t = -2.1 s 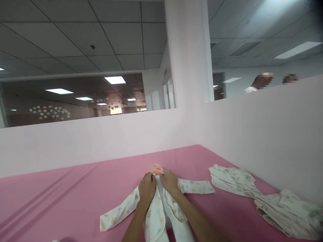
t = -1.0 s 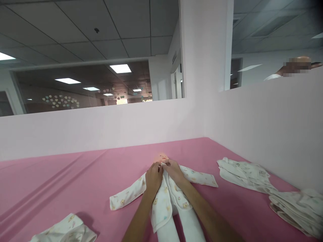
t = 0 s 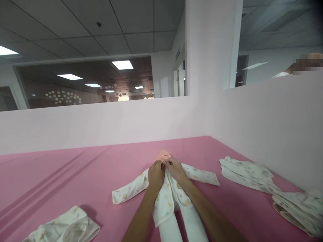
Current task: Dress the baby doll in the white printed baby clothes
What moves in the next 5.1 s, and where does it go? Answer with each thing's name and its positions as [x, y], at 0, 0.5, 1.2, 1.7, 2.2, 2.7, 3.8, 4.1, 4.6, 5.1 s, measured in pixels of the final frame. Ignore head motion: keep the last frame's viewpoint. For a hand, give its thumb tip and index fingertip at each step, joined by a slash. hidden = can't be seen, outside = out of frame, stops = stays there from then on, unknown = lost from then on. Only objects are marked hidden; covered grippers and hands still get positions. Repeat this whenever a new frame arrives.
left hand: [162, 164]/[164, 169] [161, 164]/[160, 171] [161, 166]/[160, 164] [163, 176]/[164, 177] [163, 171]/[165, 175] [165, 173]/[166, 175] [166, 174]/[168, 177] [167, 173]/[168, 176] [166, 173]/[167, 174] [167, 173]/[168, 177]
right hand: [166, 163]/[162, 164] [166, 167]/[164, 173] [168, 170]/[166, 167] [175, 175]/[173, 177] [175, 168]/[176, 171] [171, 169]/[171, 171] [172, 171]/[171, 174] stops

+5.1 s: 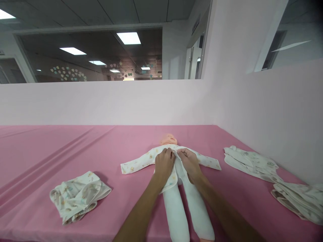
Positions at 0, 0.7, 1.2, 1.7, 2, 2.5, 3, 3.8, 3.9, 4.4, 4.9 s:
white printed long-sleeved baby shirt: [174, 159] [174, 161] [173, 162] [175, 160] [175, 159] [174, 156] [173, 158] [172, 158] [172, 158] [172, 160] [170, 152]
left hand: [171, 153]/[172, 157] [171, 156]/[173, 159] [170, 154]/[170, 158] [173, 162]/[173, 161] [171, 171]/[174, 172] [170, 165]/[173, 168] [172, 170]/[175, 170] [170, 166]/[171, 174] [170, 166]/[171, 173] [172, 193]/[170, 181] [149, 164]/[153, 161]
right hand: [177, 151]/[176, 154] [175, 154]/[171, 155] [176, 157]/[173, 151] [179, 166]/[177, 161] [187, 169]/[184, 170] [183, 164]/[178, 165] [180, 166]/[175, 166] [178, 174]/[176, 164] [178, 175]/[175, 165] [189, 179]/[188, 172] [189, 155]/[189, 158]

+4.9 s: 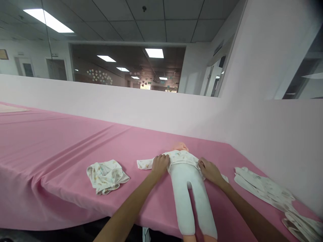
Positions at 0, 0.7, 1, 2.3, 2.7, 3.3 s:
baby doll with white cloth body: [186, 175] [185, 174] [185, 173] [197, 174] stops
white printed long-sleeved baby shirt: [182, 158] [182, 156] [182, 157] [197, 157] stops
white printed baby pants: [106, 176] [106, 176] [106, 176] [148, 189] [180, 217] [191, 239]
left hand: [163, 163]/[167, 162] [166, 173]/[167, 168] [163, 171]/[166, 167] [146, 175]/[142, 178] [194, 209]/[184, 189] [197, 190]/[174, 189]
right hand: [200, 164]/[200, 167] [199, 177]/[197, 175] [201, 174]/[201, 178] [189, 218]/[187, 200] [193, 215]/[186, 208] [232, 226]/[238, 234]

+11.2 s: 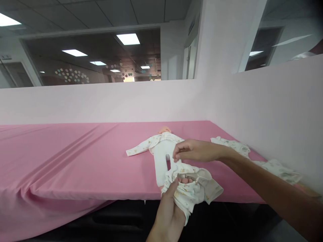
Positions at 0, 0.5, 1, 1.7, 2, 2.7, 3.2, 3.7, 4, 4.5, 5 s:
white printed baby pants: [190, 187] [191, 201] [185, 195] [175, 203] [173, 201] [179, 188] [177, 189] [177, 187] [178, 185] [177, 182] [173, 174]
left hand: [180, 178]/[181, 176] [182, 184]/[175, 174] [170, 188]/[175, 186] [157, 198]/[164, 187] [158, 189]/[166, 177] [163, 188]/[168, 182] [166, 192]/[165, 192] [167, 198]/[168, 190] [167, 196]/[163, 186] [164, 192]/[159, 184] [159, 194]/[158, 184]
right hand: [177, 161]/[172, 166] [168, 190]/[159, 191] [163, 175]/[156, 175] [167, 180]/[157, 181] [160, 178]/[154, 173] [176, 205]/[158, 184] [172, 192]/[161, 177] [170, 188]/[160, 176] [169, 187]/[161, 175] [169, 189]/[157, 172] [171, 168]/[164, 164]

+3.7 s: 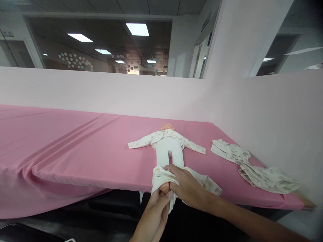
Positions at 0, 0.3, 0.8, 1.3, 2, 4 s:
white printed baby pants: [181, 182] [180, 180] [180, 177] [175, 169] [176, 172] [185, 164]
left hand: [172, 191]/[173, 184] [171, 189]/[165, 180] [166, 185]/[162, 178] [161, 187]/[161, 177] [151, 173]/[149, 167] [176, 146]/[172, 138]
right hand: [173, 182]/[163, 170] [173, 181]/[164, 169] [172, 183]/[161, 166] [174, 163]/[167, 159] [185, 193]/[177, 164] [179, 153]/[172, 145]

